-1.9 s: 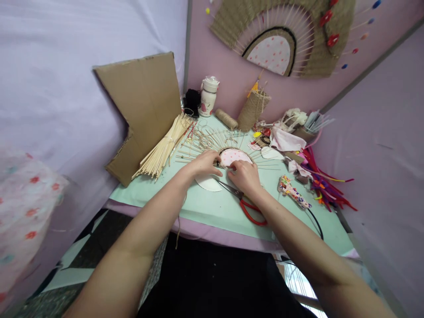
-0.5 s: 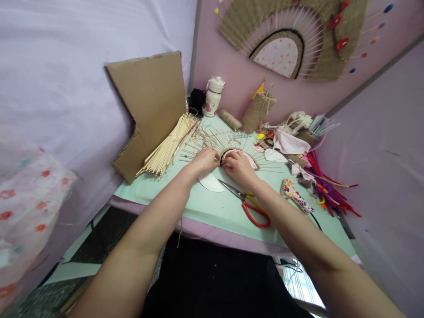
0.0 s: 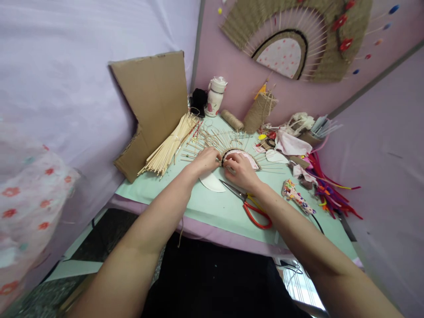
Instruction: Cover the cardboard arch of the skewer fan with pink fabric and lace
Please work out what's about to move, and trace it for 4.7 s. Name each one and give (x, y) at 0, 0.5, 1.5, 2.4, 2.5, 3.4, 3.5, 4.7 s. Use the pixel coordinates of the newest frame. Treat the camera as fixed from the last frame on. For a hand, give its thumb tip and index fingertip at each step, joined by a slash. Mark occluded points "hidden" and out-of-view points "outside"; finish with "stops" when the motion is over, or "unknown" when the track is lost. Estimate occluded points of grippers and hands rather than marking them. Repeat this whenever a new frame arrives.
white lace strip: hidden hidden (238, 172) (238, 171) (236, 170) (237, 164) (237, 163) (241, 165)
left hand: (226, 162)/(229, 159) (225, 162)/(229, 159) (228, 163)/(232, 154) (235, 162)/(236, 164) (234, 161)/(237, 164) (235, 163)/(236, 164) (235, 163)/(236, 164) (233, 164)/(242, 150)
right hand: (236, 168)/(230, 165) (236, 164)/(232, 166) (259, 176)/(261, 178) (258, 174)/(256, 176) (253, 173)/(253, 176) (256, 166)/(253, 169) (256, 166)/(254, 168) (272, 166)/(267, 162)

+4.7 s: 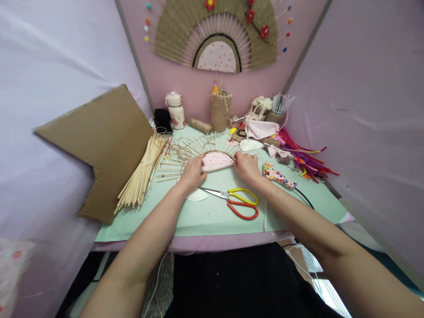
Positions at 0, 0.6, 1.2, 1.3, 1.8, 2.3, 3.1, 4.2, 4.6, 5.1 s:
skewer fan with pink fabric arch: (217, 160) (216, 160) (215, 159) (215, 159) (219, 148) (220, 126) (219, 133) (199, 145) (209, 144) (212, 140)
white lace strip: (219, 169) (218, 169) (216, 167) (216, 167) (220, 153) (221, 122) (221, 132) (179, 154) (180, 156) (176, 153)
left hand: (211, 171)/(214, 155) (211, 171)/(213, 155) (208, 171)/(210, 157) (209, 170)/(210, 158) (212, 159)/(212, 142) (207, 128)/(206, 124) (210, 141)/(202, 130) (208, 152)/(205, 149) (209, 148)/(202, 143) (206, 146)/(199, 142)
right hand: (247, 160)/(242, 157) (245, 160)/(240, 155) (243, 159)/(238, 156) (243, 160)/(238, 157) (249, 149)/(243, 143) (256, 116)/(253, 112) (268, 121)/(263, 118) (173, 150)/(179, 149) (235, 133)/(224, 128) (280, 181)/(281, 169)

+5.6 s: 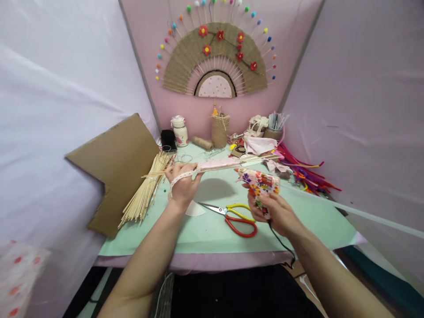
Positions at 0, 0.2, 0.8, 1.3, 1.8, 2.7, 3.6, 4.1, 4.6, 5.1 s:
floral hot glue gun: (260, 185) (231, 185) (228, 182) (227, 182) (227, 182) (227, 181) (232, 184) (234, 183) (228, 183) (228, 184)
left hand: (210, 168)/(207, 166) (213, 170)/(209, 165) (216, 172)/(210, 161) (214, 172)/(210, 161) (214, 172)/(210, 161) (215, 172)/(209, 161) stops
right hand: (263, 192)/(255, 194) (238, 191)/(230, 192) (232, 186)/(225, 193) (231, 186)/(226, 195) (231, 186)/(226, 197) (232, 186)/(228, 198) (235, 188)/(232, 200) (237, 188)/(235, 201) (231, 188)/(227, 197) (230, 189)/(229, 204)

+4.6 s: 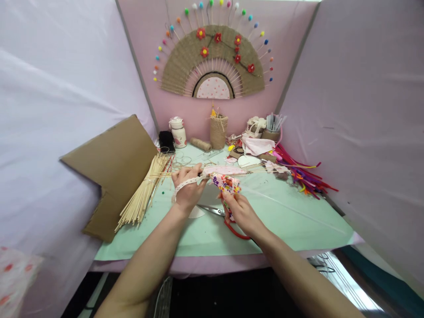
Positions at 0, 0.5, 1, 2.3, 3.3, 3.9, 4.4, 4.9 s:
floral hot glue gun: (227, 185) (227, 186) (233, 186) (240, 180) (235, 177) (235, 177) (236, 178) (243, 176)
right hand: (230, 190)/(226, 199) (229, 191)/(228, 206) (234, 191)/(236, 210) (244, 183)/(243, 196) (240, 180)/(244, 193) (241, 181)/(249, 194) (243, 181)/(252, 195) (247, 181)/(255, 195)

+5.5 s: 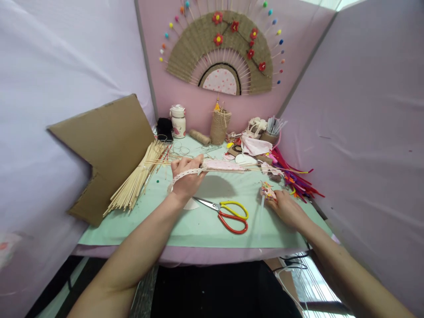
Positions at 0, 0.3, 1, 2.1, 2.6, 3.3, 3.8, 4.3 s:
white lace strip: (187, 172) (188, 173) (195, 182) (213, 175) (218, 170) (219, 171) (220, 170) (223, 170)
left hand: (215, 165)/(212, 155) (215, 166)/(213, 156) (214, 166)/(207, 145) (215, 167)/(210, 148) (217, 168)/(212, 151) (217, 169)/(214, 154) stops
right hand: (276, 197)/(280, 198) (275, 194)/(279, 179) (218, 174)/(217, 164) (224, 175)/(219, 181) (230, 171)/(232, 176) (231, 169)/(235, 174) (240, 169)/(247, 166) (258, 166)/(260, 163)

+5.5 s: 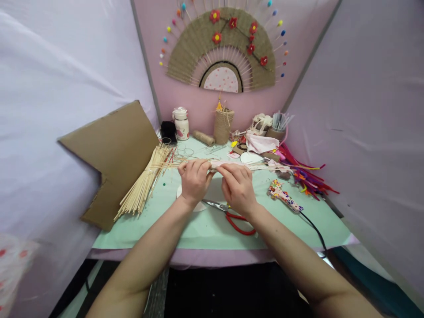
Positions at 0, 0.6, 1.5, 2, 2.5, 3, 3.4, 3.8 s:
left hand: (223, 168)/(218, 165) (221, 167)/(221, 164) (214, 166)/(221, 167) (217, 167)/(227, 163) (218, 169)/(230, 163) (224, 174)/(238, 171) (233, 183)/(251, 185) (202, 165)/(205, 165)
right hand: (232, 178)/(223, 168) (240, 177)/(232, 168) (250, 172)/(257, 156) (249, 164)/(247, 162) (246, 165)/(244, 162) (244, 165)/(241, 162) (244, 165)/(240, 163) (249, 168)/(246, 165)

